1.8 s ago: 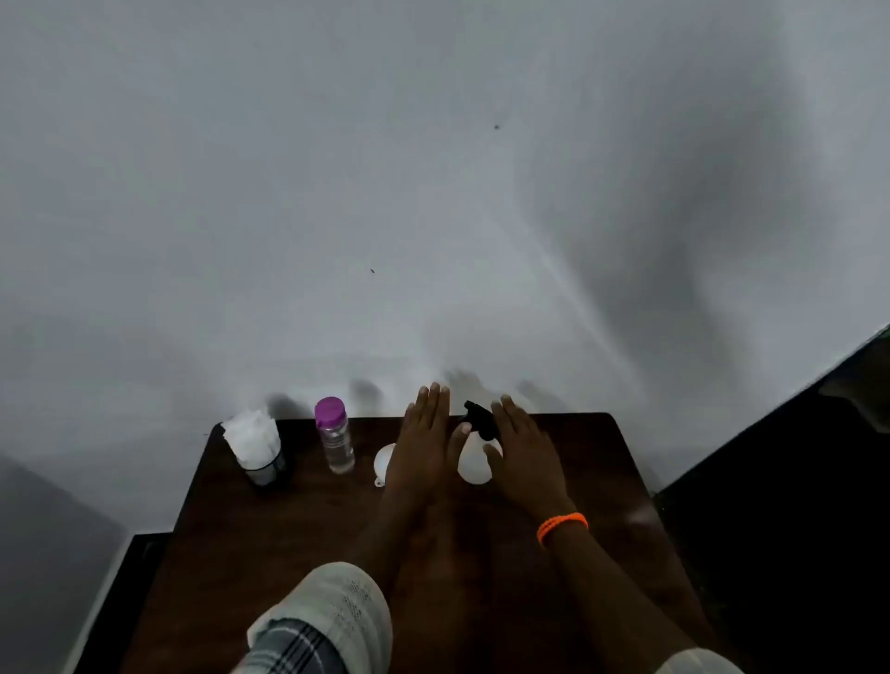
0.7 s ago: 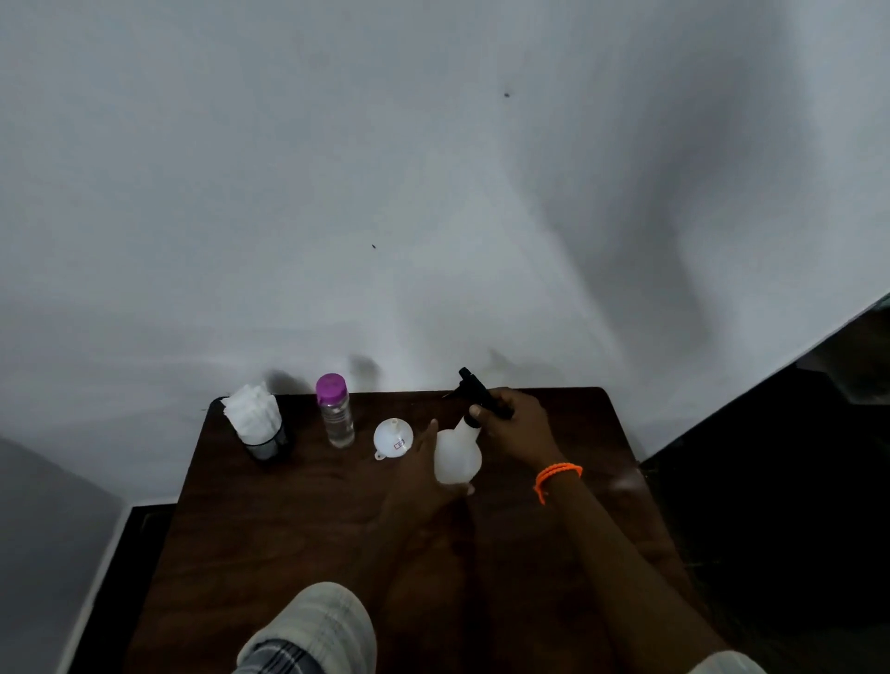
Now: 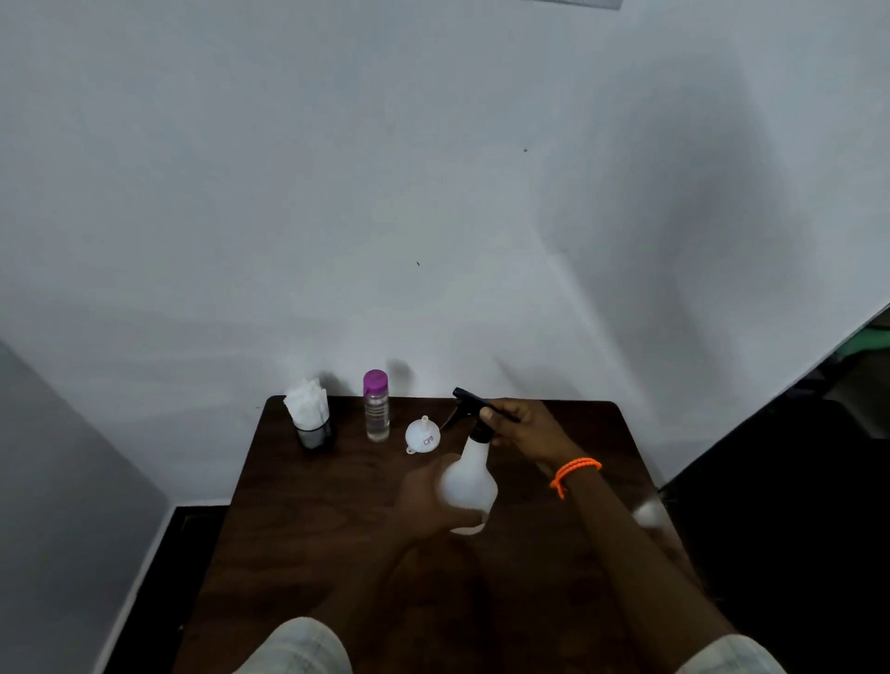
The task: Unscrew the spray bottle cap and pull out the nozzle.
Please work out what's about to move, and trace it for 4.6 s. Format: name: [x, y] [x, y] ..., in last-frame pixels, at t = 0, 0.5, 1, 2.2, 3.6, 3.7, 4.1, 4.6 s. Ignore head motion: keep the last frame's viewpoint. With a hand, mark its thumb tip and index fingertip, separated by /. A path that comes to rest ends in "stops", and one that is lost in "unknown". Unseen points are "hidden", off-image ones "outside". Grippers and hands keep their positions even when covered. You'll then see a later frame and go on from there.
white spray bottle body: [469, 486] [462, 486] [454, 503] [462, 498] [463, 501] [464, 502] [456, 497] [461, 492]
black spray nozzle with tube: [478, 410] [478, 413] [484, 432] [482, 420] [481, 424] [481, 424] [477, 436] [494, 419]
left hand: [484, 519]/[468, 467] [483, 523]/[452, 461] [469, 539]/[452, 480] [484, 535]/[460, 472] [480, 539]/[463, 476] [480, 539]/[464, 476] [471, 536]/[452, 472] [478, 530]/[457, 469]
right hand: [485, 412]/[475, 407] [446, 416]/[487, 408] [494, 453]/[471, 425] [462, 445]/[472, 435] [468, 451]/[482, 427] [471, 452]/[483, 424] [501, 421]/[498, 408] [498, 444]/[492, 413]

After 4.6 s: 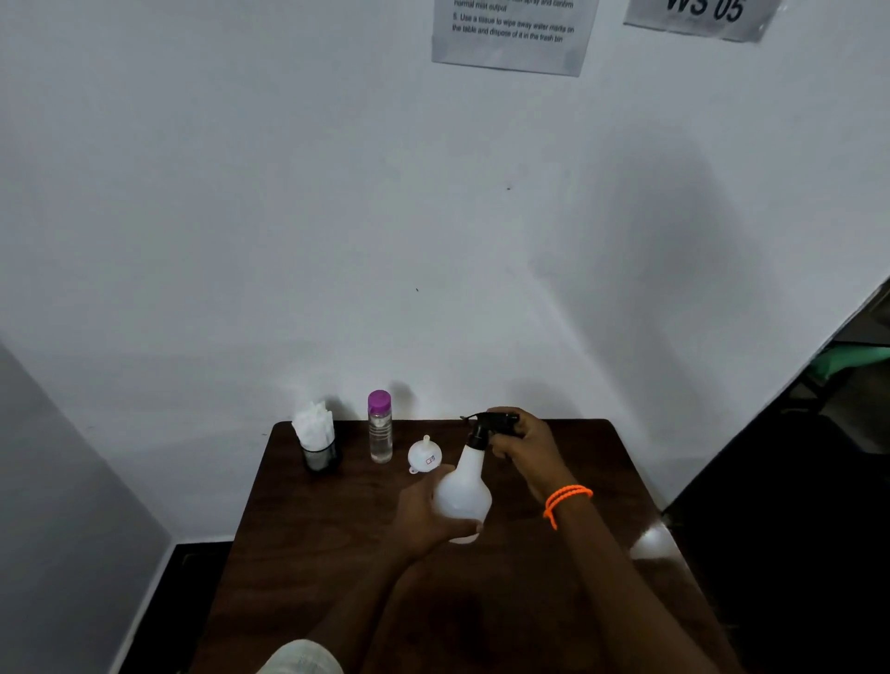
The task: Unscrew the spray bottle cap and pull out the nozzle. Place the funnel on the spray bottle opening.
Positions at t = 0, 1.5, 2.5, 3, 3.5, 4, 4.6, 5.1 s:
white spray bottle body: [463, 496] [457, 499] [432, 507] [431, 514] [412, 529] [421, 540] [431, 551] [429, 554]
black spray nozzle with tube: [491, 425] [508, 400] [556, 437] [555, 461] [554, 475] [510, 523] [479, 535] [474, 528]
left hand: [481, 530]/[459, 473] [475, 541]/[456, 482] [439, 547]/[426, 482] [436, 552]/[424, 491] [420, 552]/[406, 513] [435, 561]/[416, 515] [438, 573]/[412, 522] [390, 537]/[388, 514]
right hand: [496, 449]/[489, 420] [487, 406]/[526, 386] [543, 427]/[551, 440] [545, 446]/[553, 458] [541, 460]/[545, 468] [491, 516]/[507, 505] [455, 533]/[477, 527] [451, 493]/[474, 503]

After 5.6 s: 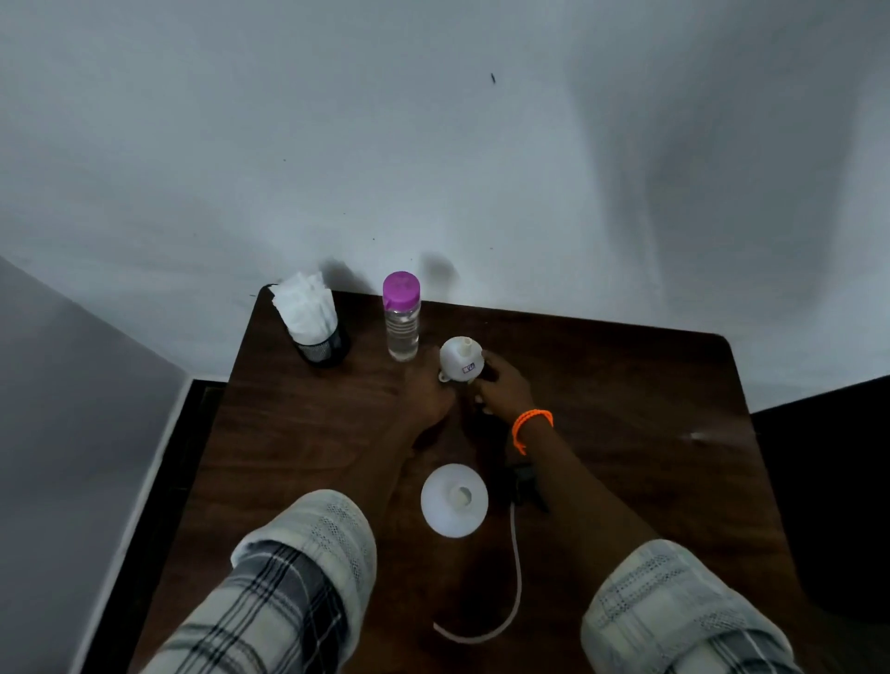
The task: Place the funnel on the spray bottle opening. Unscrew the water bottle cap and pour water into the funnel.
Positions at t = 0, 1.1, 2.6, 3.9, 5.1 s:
white plastic funnel: [460, 359] [479, 433] [468, 493] stops
clear water bottle: [402, 329] [402, 329] [402, 329] [410, 318] [518, 337]
purple bottle cap: [400, 289] [400, 289] [400, 289] [403, 290] [528, 231]
left hand: [459, 383]/[446, 364] [433, 426]/[434, 402] [424, 498]/[404, 444] [423, 329]/[403, 300] [518, 249]/[522, 190]
right hand: [469, 385]/[472, 354] [527, 407]/[508, 419] [503, 489]/[504, 489] [424, 352]/[404, 326] [512, 345]/[518, 301]

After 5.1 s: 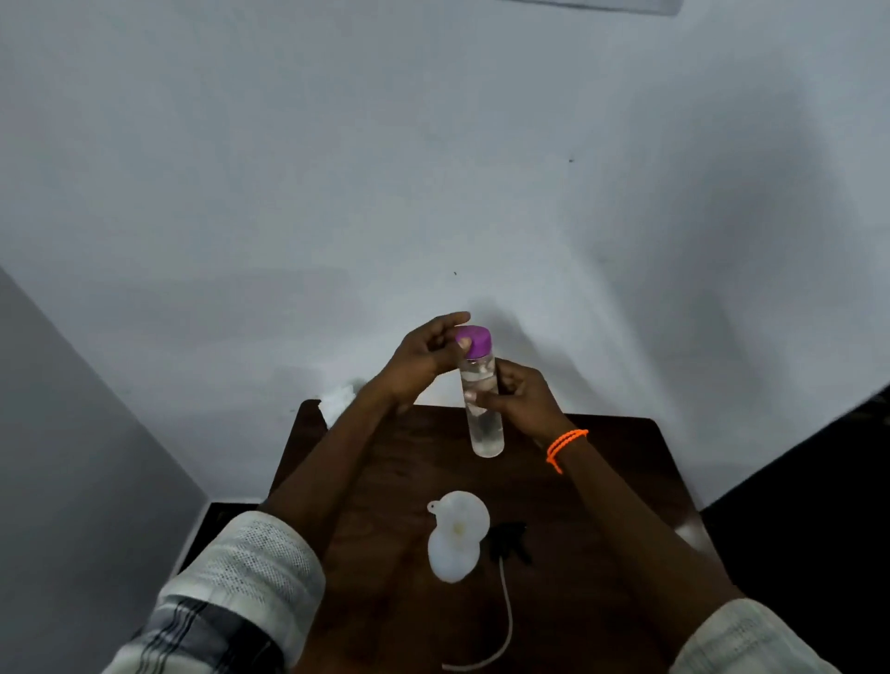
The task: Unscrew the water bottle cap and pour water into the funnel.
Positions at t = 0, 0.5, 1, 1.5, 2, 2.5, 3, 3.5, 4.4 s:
clear water bottle: [481, 404] [504, 457] [491, 479] [504, 471] [505, 466] [500, 460] [506, 456] [505, 457] [517, 458]
purple bottle cap: [474, 342] [503, 381] [486, 401] [496, 396] [496, 388] [496, 390] [507, 387] [505, 384] [450, 391]
left hand: [467, 348]/[468, 324] [501, 388]/[512, 353] [509, 414]/[495, 377] [517, 411]/[497, 352] [513, 398]/[500, 350] [499, 390]/[498, 351] [508, 401]/[505, 343] [530, 395]/[507, 342] [460, 370]/[459, 364]
right hand: [471, 396]/[472, 375] [494, 439]/[490, 412] [472, 459]/[479, 433] [483, 452]/[493, 423] [485, 448]/[495, 419] [483, 446]/[491, 418] [492, 445]/[499, 415] [490, 444]/[498, 415] [505, 459]/[513, 426]

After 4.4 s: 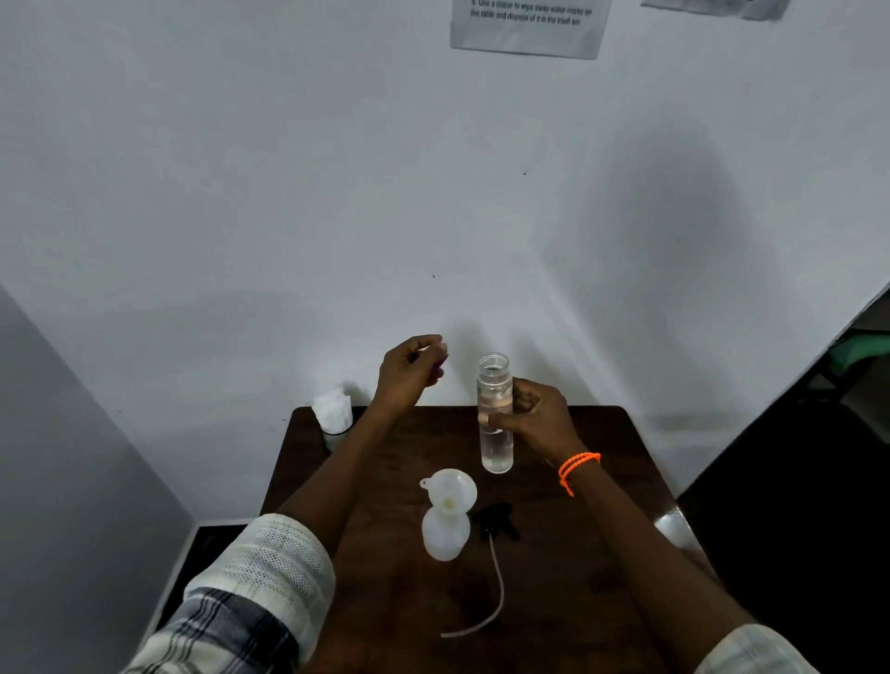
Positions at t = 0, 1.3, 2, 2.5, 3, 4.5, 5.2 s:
clear water bottle: [495, 416] [508, 487] [514, 487] [517, 487] [517, 484] [524, 471] [526, 469]
purple bottle cap: [435, 364] [398, 486] stops
left hand: [443, 349]/[442, 346] [422, 490]/[418, 498] [425, 488]/[420, 496] [424, 489]/[420, 496] stops
right hand: [486, 423]/[491, 395] [500, 503]/[498, 481] [497, 506]/[506, 489] [500, 505]/[506, 486] [504, 507]/[498, 471] [505, 492]/[499, 447] [508, 486]/[500, 444]

